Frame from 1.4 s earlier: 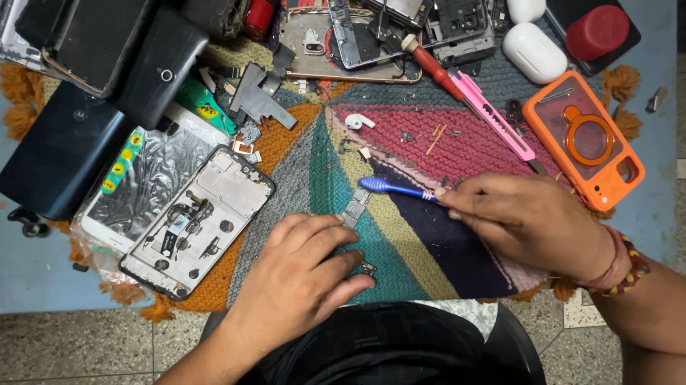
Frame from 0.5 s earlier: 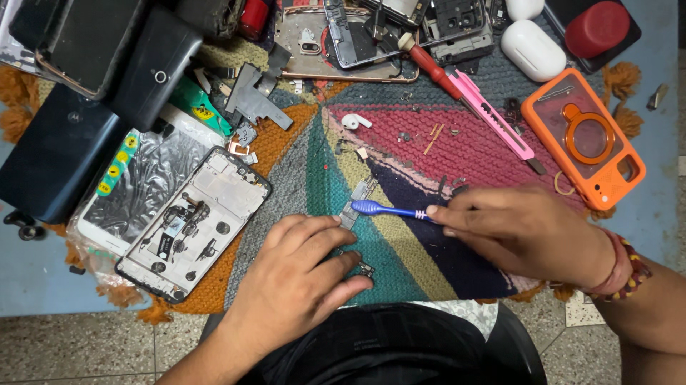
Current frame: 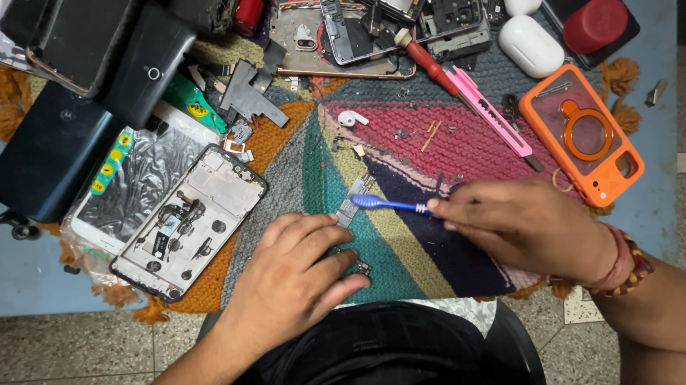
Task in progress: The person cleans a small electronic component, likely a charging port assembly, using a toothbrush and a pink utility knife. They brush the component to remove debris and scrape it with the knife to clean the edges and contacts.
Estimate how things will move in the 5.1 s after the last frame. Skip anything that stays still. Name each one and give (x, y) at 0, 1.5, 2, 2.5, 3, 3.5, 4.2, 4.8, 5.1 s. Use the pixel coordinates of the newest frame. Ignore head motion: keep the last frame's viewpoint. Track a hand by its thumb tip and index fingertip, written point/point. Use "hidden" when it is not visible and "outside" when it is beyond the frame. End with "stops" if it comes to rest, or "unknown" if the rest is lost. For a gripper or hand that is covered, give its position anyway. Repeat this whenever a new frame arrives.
blue and pink toothbrush: (426, 209) (423, 211) (423, 204) (420, 211) (422, 213) (439, 172) (455, 176) (464, 185) (443, 197)
small L-shaped phone circuit board: (350, 205) (345, 213) (344, 211) (342, 214) (343, 212) (346, 207) (355, 205) (366, 212) (370, 214)
left hand: (364, 287)/(350, 260) (360, 287)/(347, 259) (359, 287)/(346, 258) (358, 286)/(345, 257) (360, 287)/(345, 260) (362, 289)/(350, 257) (355, 285)/(346, 264) (359, 275)/(353, 252) (357, 266)/(349, 243)
right hand: (456, 228)/(435, 210) (462, 234)/(432, 212) (459, 234)/(432, 209) (460, 234)/(429, 209) (460, 239)/(429, 212) (457, 202)/(442, 176) (482, 196)/(465, 174) (494, 206)/(473, 182) (481, 216)/(453, 200)

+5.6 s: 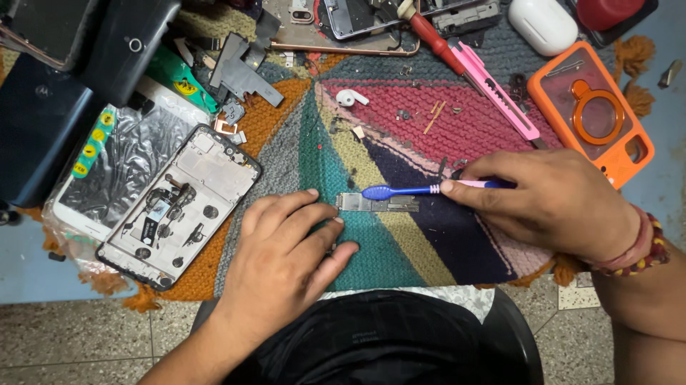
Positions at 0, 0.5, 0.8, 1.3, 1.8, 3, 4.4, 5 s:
blue and pink toothbrush: (439, 189) (444, 186) (444, 185) (443, 185) (444, 184) (442, 204) (497, 75) (497, 75)
pink utility knife: (498, 94) (498, 94) (498, 94) (498, 94) (498, 94) (498, 94) (493, 88) (540, 143)
right hand: (479, 206)/(444, 192) (478, 206)/(454, 189) (472, 205)/(455, 186) (472, 205)/(455, 186) (473, 207)/(456, 185) (496, 219)/(446, 205) (506, 121)/(521, 106) (544, 153)/(545, 117)

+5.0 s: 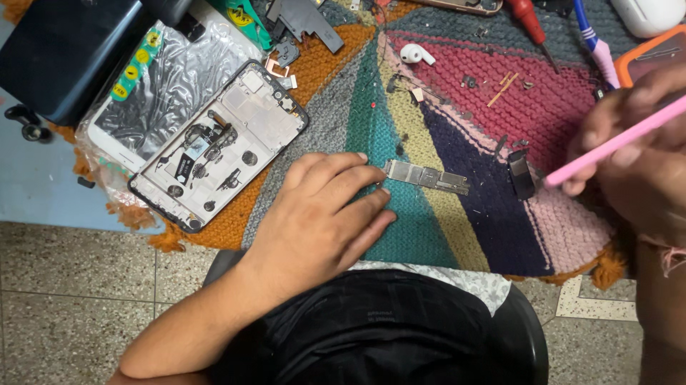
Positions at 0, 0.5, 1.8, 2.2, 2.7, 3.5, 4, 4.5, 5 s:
pink utility knife: (622, 139) (593, 165) (524, 209) (525, 209) (523, 212) (526, 208) (526, 208) (525, 214) (524, 215)
left hand: (389, 221)/(382, 198) (368, 188)/(361, 170) (395, 237)/(401, 215) stops
right hand: (621, 151)/(636, 110) (549, 177)/(574, 163) (485, 214)/(509, 211) (486, 214)/(509, 212) (484, 216)/(507, 214) (485, 212)/(508, 210) (486, 212)/(509, 208) (487, 220)/(507, 215) (487, 224)/(509, 216)

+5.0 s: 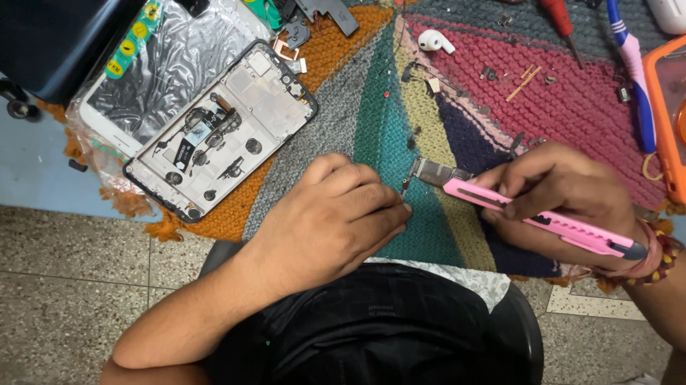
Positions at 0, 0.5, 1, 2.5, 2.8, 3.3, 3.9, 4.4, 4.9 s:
pink utility knife: (536, 216) (537, 217) (537, 216) (573, 208) (570, 210) (564, 215) (564, 213) (566, 212) (561, 219)
right hand: (495, 223)/(519, 216) (494, 219)/(519, 216) (494, 221)/(518, 216) (508, 208)/(535, 206) (503, 209)/(526, 206) (503, 214)/(525, 211) (501, 213)/(524, 211) stops

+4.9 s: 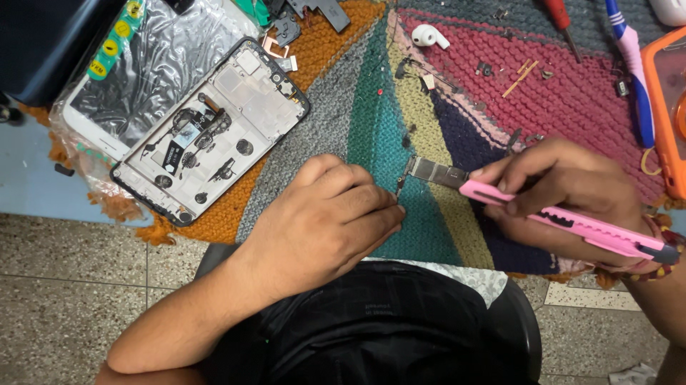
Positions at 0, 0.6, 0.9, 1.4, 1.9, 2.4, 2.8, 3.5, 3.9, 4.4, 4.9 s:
pink utility knife: (557, 218) (564, 211) (559, 212) (556, 209) (557, 219) (556, 218) (577, 223) (503, 205) (502, 199) stops
left hand: (396, 235)/(401, 214) (396, 237)/(400, 217) (395, 237)/(399, 217) (396, 236)/(400, 217) (396, 239)/(403, 218) (396, 238)/(400, 220) (395, 239)/(402, 220) (394, 247)/(403, 227) (353, 327)/(340, 321) (318, 336)/(314, 334) (308, 346)/(305, 346)
right hand: (496, 218)/(518, 214) (501, 203)/(528, 206) (498, 211)/(520, 208) (496, 212)/(516, 209) (495, 221)/(515, 213) (494, 221)/(510, 213) (511, 236)/(512, 205) (485, 206)/(479, 199) (470, 199)/(482, 194) stops

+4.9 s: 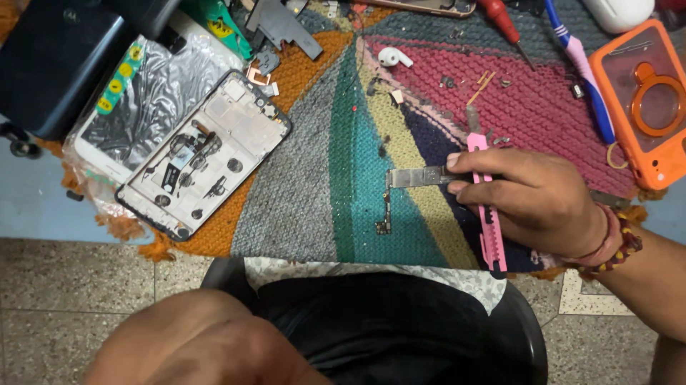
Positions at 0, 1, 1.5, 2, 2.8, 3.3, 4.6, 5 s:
pink utility knife: (486, 197) (502, 181) (496, 190) (560, 215) (518, 240) (511, 247) (505, 246) (501, 247)
small L-shaped phone circuit board: (413, 178) (424, 172) (422, 180) (421, 191) (420, 185) stops
left hand: (315, 346)/(311, 346) (360, 275)/(355, 262) (396, 259)/(399, 225) (406, 269)/(403, 225) stops
right hand: (459, 198)/(466, 192) (470, 182)/(481, 180) (467, 192)/(470, 179) (520, 210)/(501, 198) (480, 236)/(476, 221) (476, 235)/(472, 227) (479, 236)/(469, 225) (459, 249)/(465, 235)

